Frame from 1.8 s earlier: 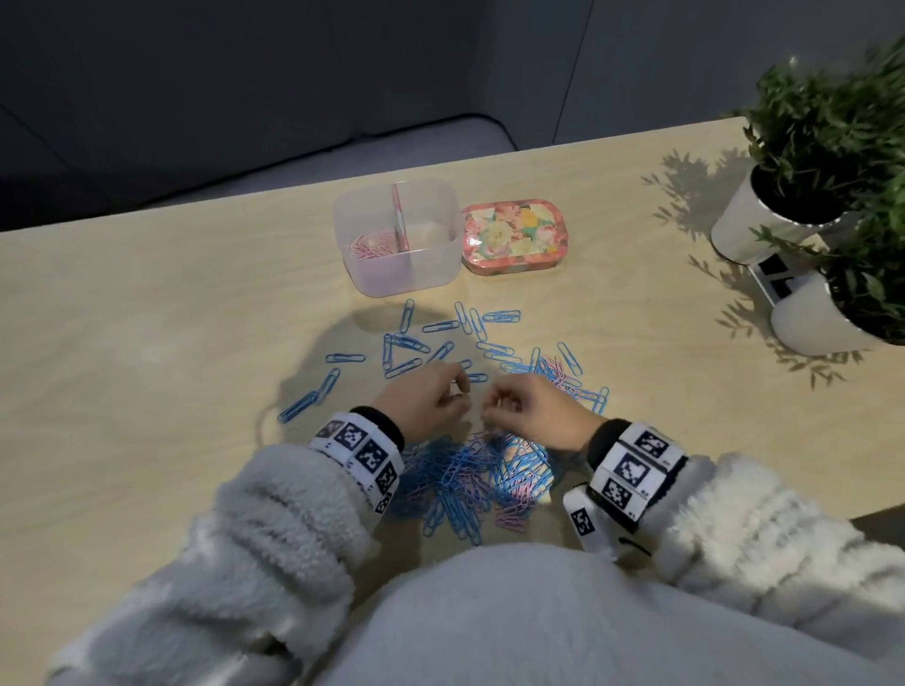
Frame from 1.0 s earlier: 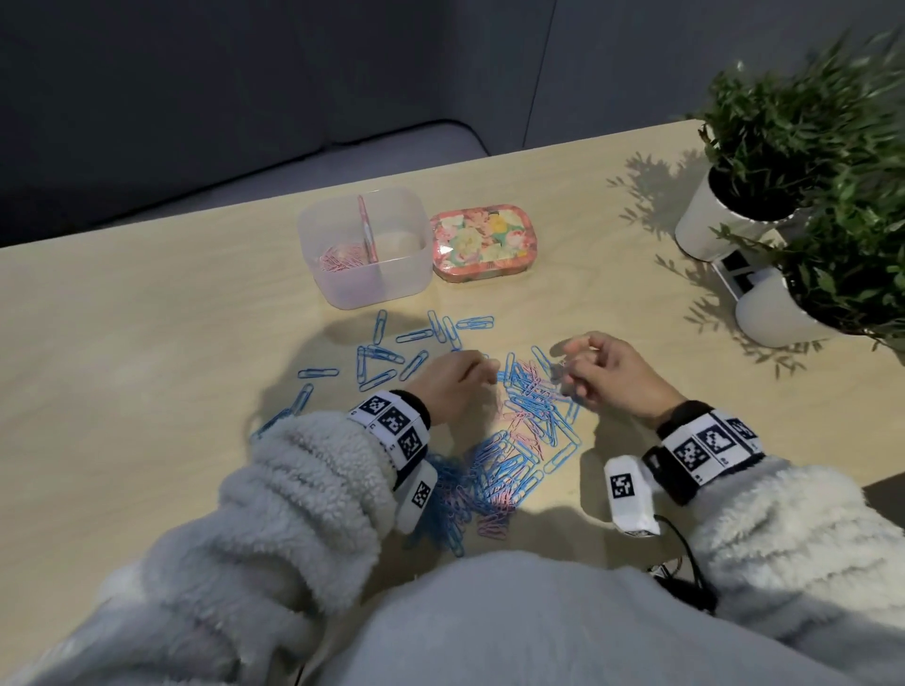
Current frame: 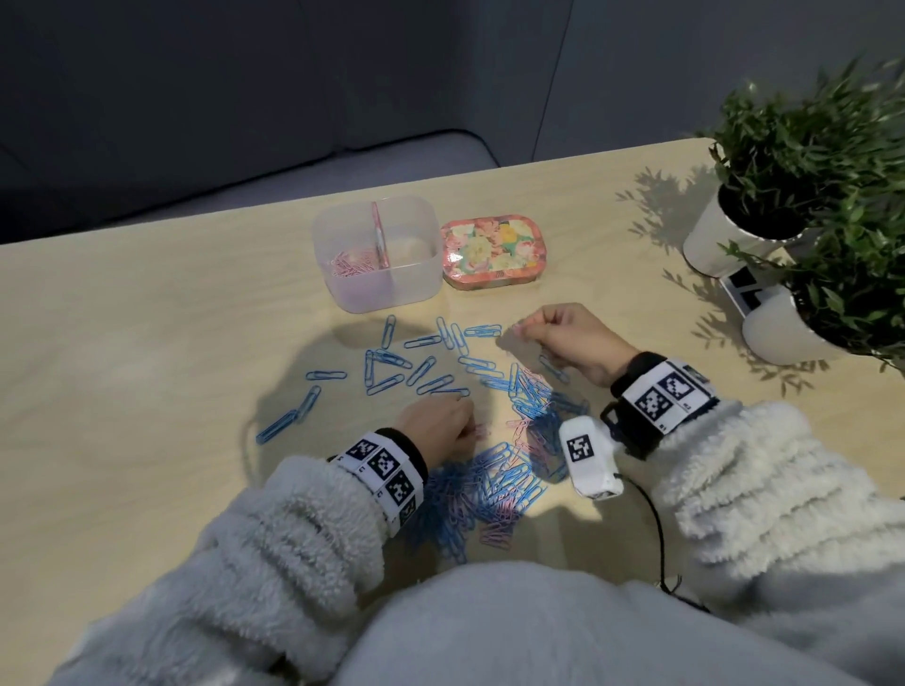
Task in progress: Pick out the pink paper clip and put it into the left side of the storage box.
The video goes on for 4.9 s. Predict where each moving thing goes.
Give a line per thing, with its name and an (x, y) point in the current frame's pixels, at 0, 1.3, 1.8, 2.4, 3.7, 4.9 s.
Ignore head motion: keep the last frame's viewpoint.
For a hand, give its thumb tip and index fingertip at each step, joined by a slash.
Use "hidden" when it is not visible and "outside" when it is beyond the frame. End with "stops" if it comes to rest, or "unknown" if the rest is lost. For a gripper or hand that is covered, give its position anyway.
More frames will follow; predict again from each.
left hand: (470, 425)/(462, 423) (338, 236)/(339, 221) (489, 377)/(498, 379) (501, 408)/(497, 400) (476, 381)/(479, 389) (490, 386)/(493, 395)
right hand: (513, 332)/(521, 337) (572, 364)/(566, 378) (566, 434)/(577, 413) (561, 430)/(579, 430) (578, 408)/(578, 405) (599, 397)/(596, 403)

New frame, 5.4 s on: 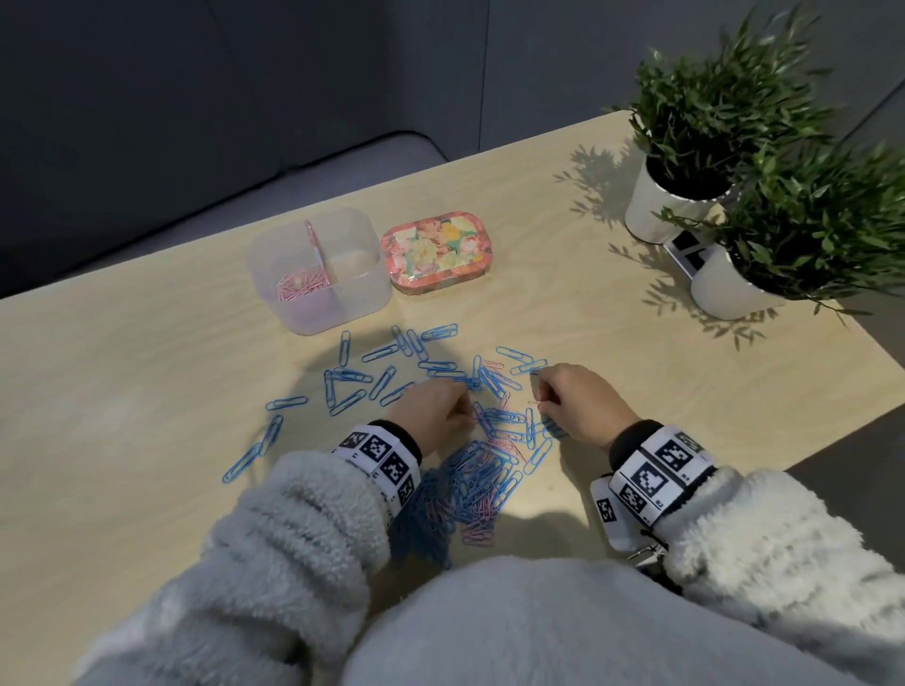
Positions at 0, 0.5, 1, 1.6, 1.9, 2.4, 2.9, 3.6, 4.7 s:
pink paper clip: (492, 365) (492, 365) (492, 365) (492, 365) (492, 365) (492, 365) (492, 365) (492, 365) (482, 318)
left hand: (469, 412)/(465, 410) (456, 418)/(448, 411) (456, 411)/(452, 418) (477, 367)/(459, 386) (453, 369)/(443, 370) (483, 394)/(482, 388) (473, 377)/(471, 364) (459, 387)/(458, 383) (295, 251)/(302, 260)
right hand: (553, 402)/(548, 404) (500, 384)/(508, 384) (503, 391)/(510, 393) (544, 392)/(553, 385) (501, 397)/(512, 397) (501, 399)/(512, 401) (501, 395)/(513, 396) (525, 351)/(516, 349) (477, 308)/(461, 305)

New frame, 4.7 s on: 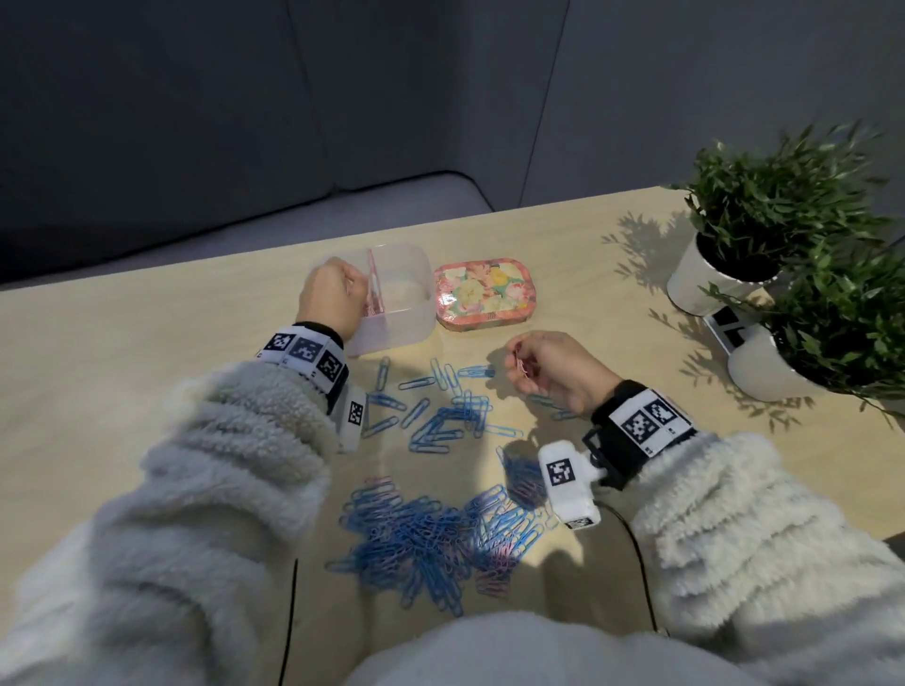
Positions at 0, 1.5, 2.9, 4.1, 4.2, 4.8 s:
bunch of pink and blue paper clips: (528, 496) (528, 496) (528, 496) (563, 463) (558, 465) hidden
bunch of blue paper clips: hidden hidden hidden (506, 513) (506, 513) (505, 483)
left hand: (357, 276)/(361, 284) (483, 463)/(488, 456) (498, 453)/(513, 452) (497, 455)/(493, 452) (494, 454)/(493, 446) (470, 483)/(469, 470)
right hand: (521, 354)/(507, 349) (547, 471)/(550, 474) (575, 458)/(593, 473) (567, 476)/(583, 473) (569, 475)/(580, 468) (526, 486)/(531, 476)

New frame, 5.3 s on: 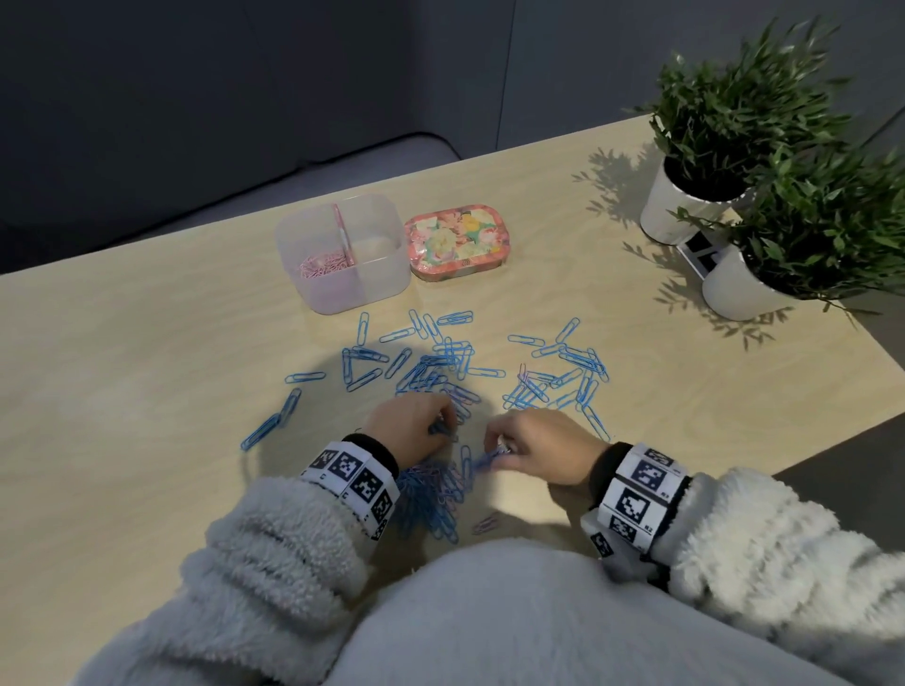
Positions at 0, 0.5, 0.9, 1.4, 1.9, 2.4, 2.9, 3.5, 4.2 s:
tangle of pink and blue paper clips: (489, 458) (522, 400) (518, 407) (519, 403) hidden hidden hidden hidden hidden
left hand: (446, 431)/(451, 424) (487, 419)/(490, 410) (504, 407)/(513, 391) (502, 410)/(505, 406) (447, 363)/(437, 378) (359, 353)/(352, 374) (303, 237)/(309, 246) (337, 253)/(341, 261) (482, 398)/(485, 391)
right hand: (485, 465)/(489, 452) (540, 385)/(549, 402) (533, 424)/(538, 423) (527, 433)/(536, 437) (513, 319)/(517, 319) (320, 197)/(310, 218) (359, 238)/(348, 248) (571, 365)/(559, 367) (542, 403)/(544, 401)

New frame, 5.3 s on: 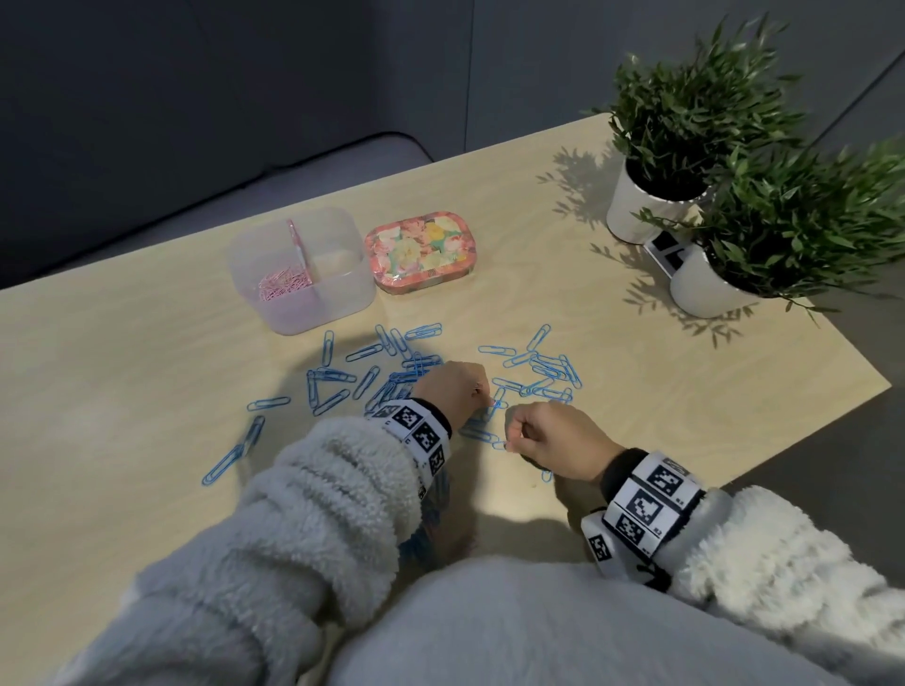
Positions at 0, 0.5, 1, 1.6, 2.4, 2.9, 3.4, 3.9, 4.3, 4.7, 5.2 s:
pink paper clip: hidden hidden hidden hidden (440, 412) (440, 412) (440, 412) (440, 412) (440, 412) (433, 404) (456, 401)
left hand: (484, 393)/(479, 391) (434, 365)/(432, 372) (372, 387)/(373, 384) (398, 376)/(397, 378) (375, 393)/(377, 415) (425, 411)/(427, 408) (412, 396)/(405, 400) (410, 394)/(412, 407) (420, 399)/(430, 411) (411, 398)/(414, 402) (419, 449)/(423, 444)
right hand: (508, 443)/(518, 445) (546, 373)/(529, 378) (421, 436)/(419, 428) (406, 417)/(416, 435) (458, 382)/(472, 380) (456, 413)/(468, 422) (452, 421)/(462, 419) (466, 414)/(470, 402) (478, 394)/(482, 399) (444, 415)/(437, 413) (455, 397)/(461, 400)

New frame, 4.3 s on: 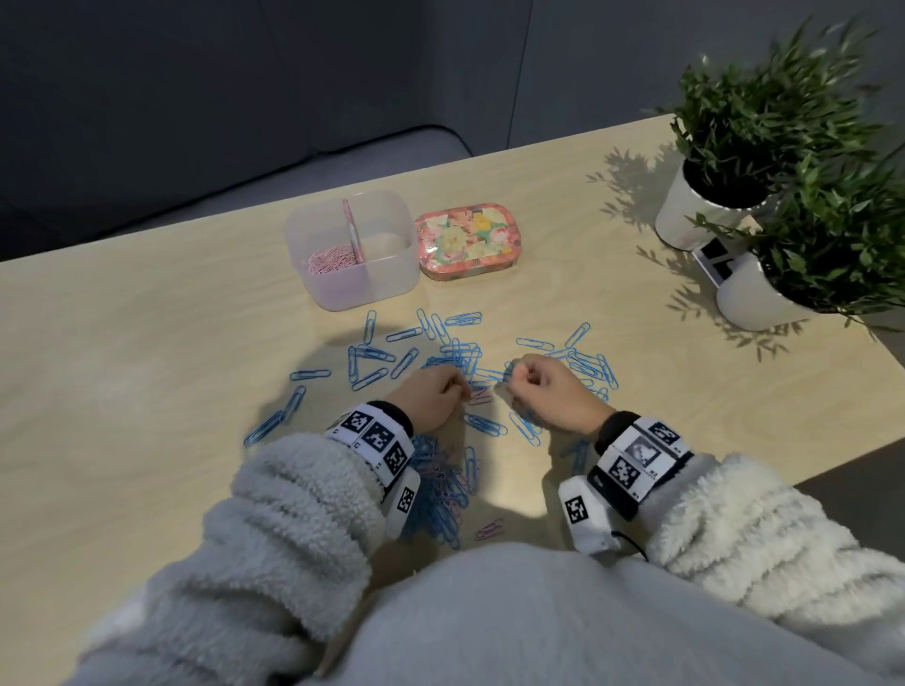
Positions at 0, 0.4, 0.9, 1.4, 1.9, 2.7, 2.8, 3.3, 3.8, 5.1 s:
pink paper clip: (479, 397) (469, 389) (493, 388) (517, 388) hidden hidden hidden hidden hidden hidden
pink paper clip: (489, 529) (489, 529) (489, 529) (489, 529) (489, 529) (489, 529) (489, 529) (489, 529) (492, 497) hidden
left hand: (456, 383)/(464, 397) (448, 382)/(450, 387) (452, 432)/(456, 428) (449, 411)/(446, 415) (467, 419)/(453, 426) (459, 462)/(463, 451) (461, 469)/(465, 453) (442, 447)/(438, 450) (389, 358)/(399, 349) (317, 379)/(327, 369)
right hand: (514, 385)/(519, 389) (478, 402)/(472, 399) (490, 385)/(496, 389) (517, 377)/(512, 378) (478, 456)/(473, 452) (477, 458)/(476, 449) (485, 457)/(485, 452) (501, 455)/(491, 474) (492, 500)/(493, 495) (347, 238)/(332, 228)

